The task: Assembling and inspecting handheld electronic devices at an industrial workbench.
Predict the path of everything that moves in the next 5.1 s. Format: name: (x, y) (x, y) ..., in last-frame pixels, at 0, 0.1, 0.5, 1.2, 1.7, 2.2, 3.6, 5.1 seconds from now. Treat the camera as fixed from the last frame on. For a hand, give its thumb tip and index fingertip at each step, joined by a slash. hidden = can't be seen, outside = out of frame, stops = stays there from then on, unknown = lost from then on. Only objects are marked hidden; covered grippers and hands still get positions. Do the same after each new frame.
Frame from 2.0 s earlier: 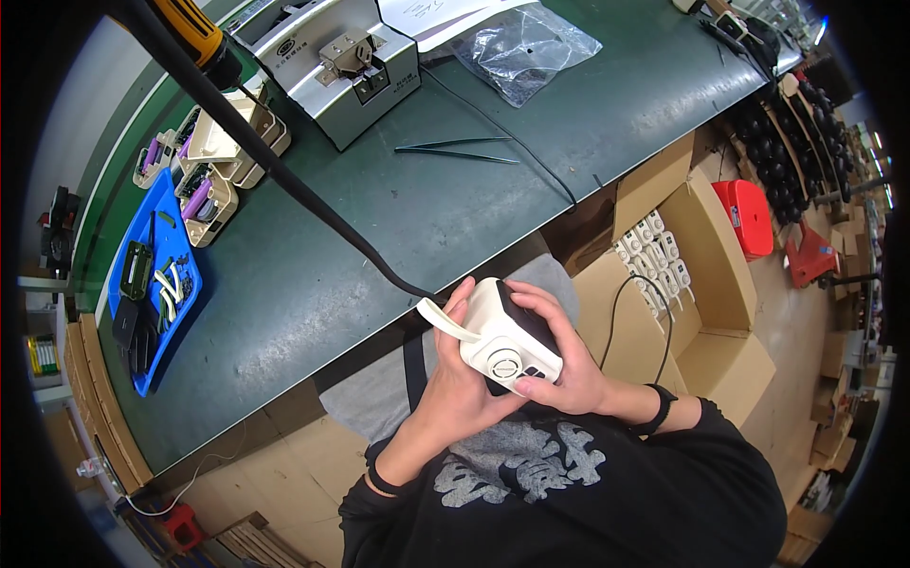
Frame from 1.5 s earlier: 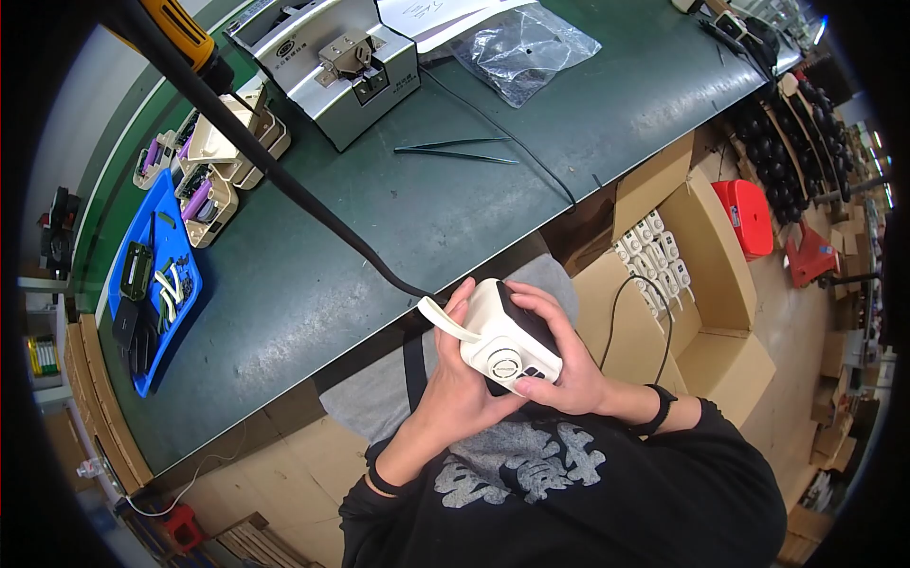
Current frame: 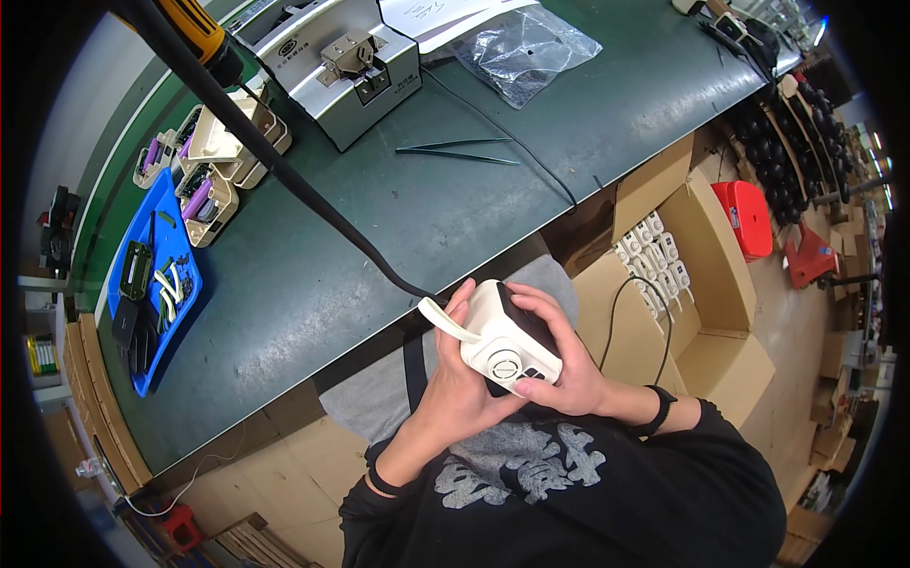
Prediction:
cream portable speaker with strap: hidden (510, 338) (509, 339) (509, 339) hidden hidden (483, 367) (254, 386)
dark grey speaker grille: hidden (529, 319) (527, 321) (528, 320) hidden hidden hidden (247, 397)

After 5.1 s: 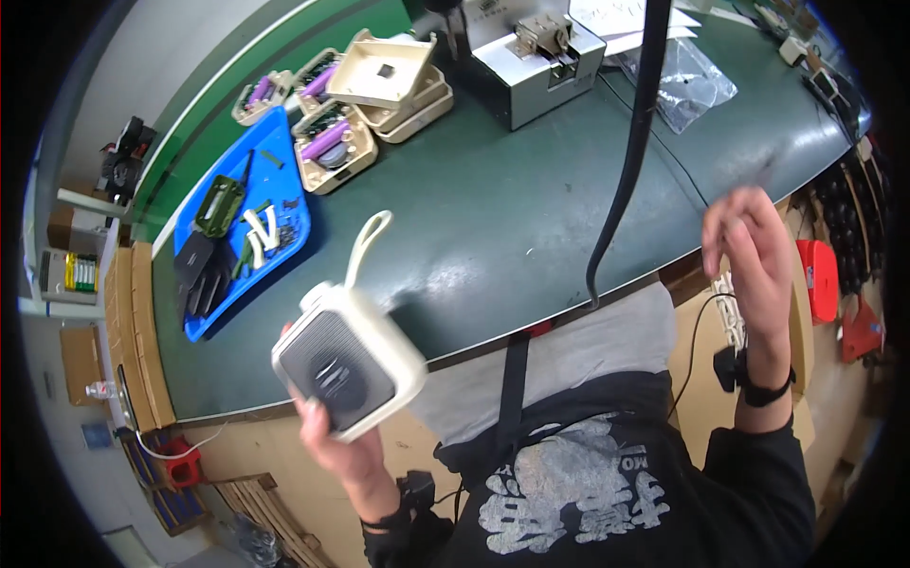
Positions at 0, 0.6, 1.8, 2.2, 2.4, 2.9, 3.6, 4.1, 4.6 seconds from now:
cream portable speaker with strap: (348, 361) (348, 359) (463, 308) (454, 312) (464, 306) (474, 310) stops
dark grey speaker grille: (336, 372) (327, 367) (462, 311) (447, 316) (454, 312) (470, 315) stops
dark teal tweezers: hidden (591, 422) (613, 326) (602, 340) (603, 344) (602, 362) (595, 343) (587, 340) (585, 341)
left hand: (308, 404)/(295, 338) (318, 415)/(313, 359) (455, 339)/(378, 271) (439, 343)/(377, 279) (451, 342)/(378, 272) (525, 365)/(455, 257) (517, 358)/(460, 237) (515, 360)/(473, 246) (523, 357)/(469, 248)
right hand: (725, 220)/(723, 219) (567, 405)/(563, 393) (586, 336)/(605, 312) (576, 351)/(603, 332) (568, 350)/(598, 338) (561, 358)/(588, 345) (563, 347)/(556, 346) stops

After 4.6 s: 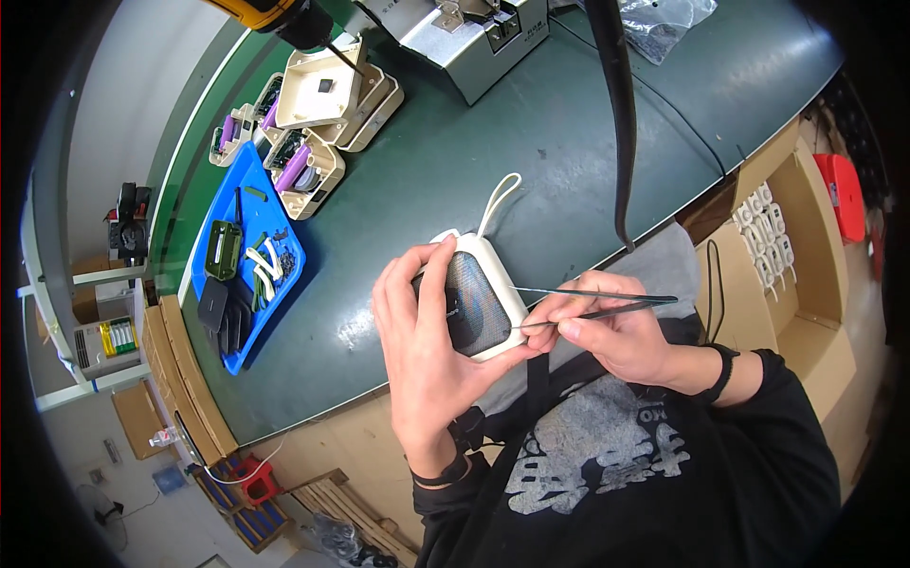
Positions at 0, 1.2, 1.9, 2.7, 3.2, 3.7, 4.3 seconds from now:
dark grey speaker grille: (466, 302) (469, 304) (467, 304) (476, 299) (464, 306) (449, 312) (220, 365)
dark teal tweezers: (600, 304) (578, 251) (577, 252) (584, 228) (571, 253) (564, 268) (535, 152)
left hand: (531, 336)/(449, 244) (527, 334)/(447, 241) (527, 332)/(450, 241) (542, 331)/(452, 236) (519, 339)/(431, 255) (494, 332)/(418, 260) (273, 351)/(196, 323)
right hand: (564, 324)/(561, 323) (527, 267)/(512, 255) (530, 263)/(514, 248) (533, 245)/(511, 247) (509, 268)/(494, 262) (505, 254)/(488, 230) (566, 153)/(539, 138)

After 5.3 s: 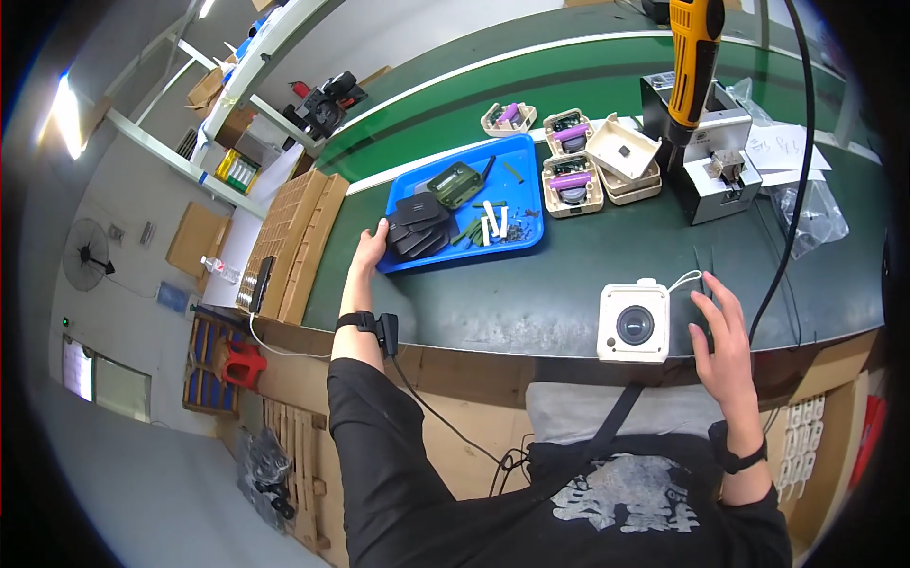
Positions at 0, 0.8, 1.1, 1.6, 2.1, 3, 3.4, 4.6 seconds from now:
yellow electric screwdriver: (692, 60) (692, 60) (692, 60) (692, 60) (692, 60) (692, 60) (692, 60) (713, 154)
left hand: (380, 217)/(367, 231) (369, 218)/(370, 222) (373, 218)/(365, 224) (377, 209)/(372, 210) (526, 266)/(511, 213) (622, 360)/(620, 276) (629, 364)/(614, 275) (631, 367)/(608, 286)
right hand: (698, 328)/(697, 294) (697, 347)/(696, 320) (692, 346)/(692, 320) (692, 350)/(694, 323) (669, 365)/(677, 333) (728, 317)/(723, 279) (736, 102)/(743, 37) (642, 198)/(632, 158)

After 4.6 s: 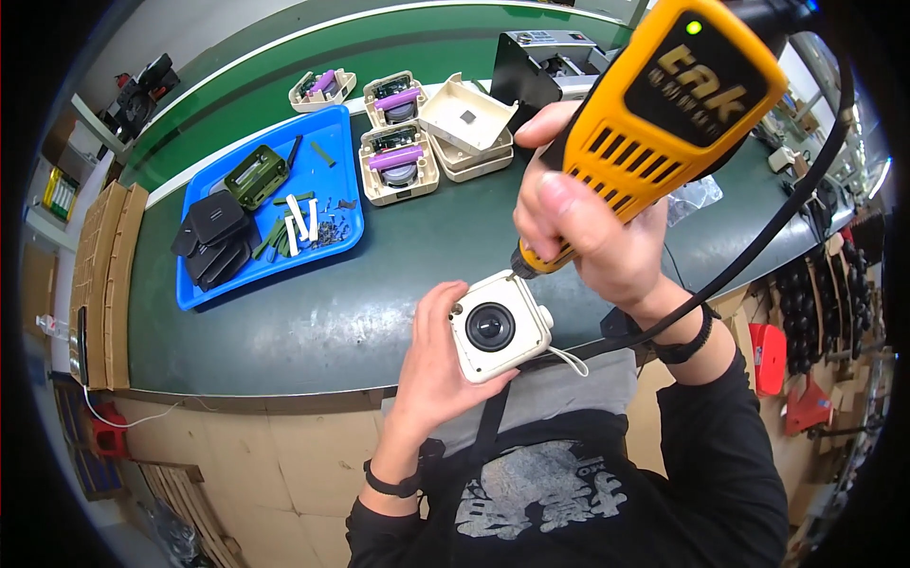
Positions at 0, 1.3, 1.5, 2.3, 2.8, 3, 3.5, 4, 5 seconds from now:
cream portable speaker with strap: (498, 327) (498, 326) (499, 326) (500, 324) (503, 328) (498, 328) (496, 325) (534, 311) (534, 323)
yellow electric screwdriver: (651, 125) (601, 115) (619, 101) (727, 266) (720, 312) (716, 324) (704, 243) (729, 155) (689, 180)
left hand: (507, 372)/(462, 286) (505, 369)/(466, 287) (508, 368)/(463, 287) (508, 366)/(463, 285) (517, 369)/(468, 289) (516, 369)/(466, 290) (503, 377)/(447, 289) (537, 351)/(489, 270) (541, 353)/(504, 280)
right hand: (542, 181)/(519, 121) (501, 184)/(501, 159) (543, 156)/(524, 119) (608, 338)/(592, 257) (602, 382)/(618, 311) (588, 399)/(607, 333) (580, 329)/(571, 272) (615, 210)/(575, 134) (498, 270)/(500, 227)

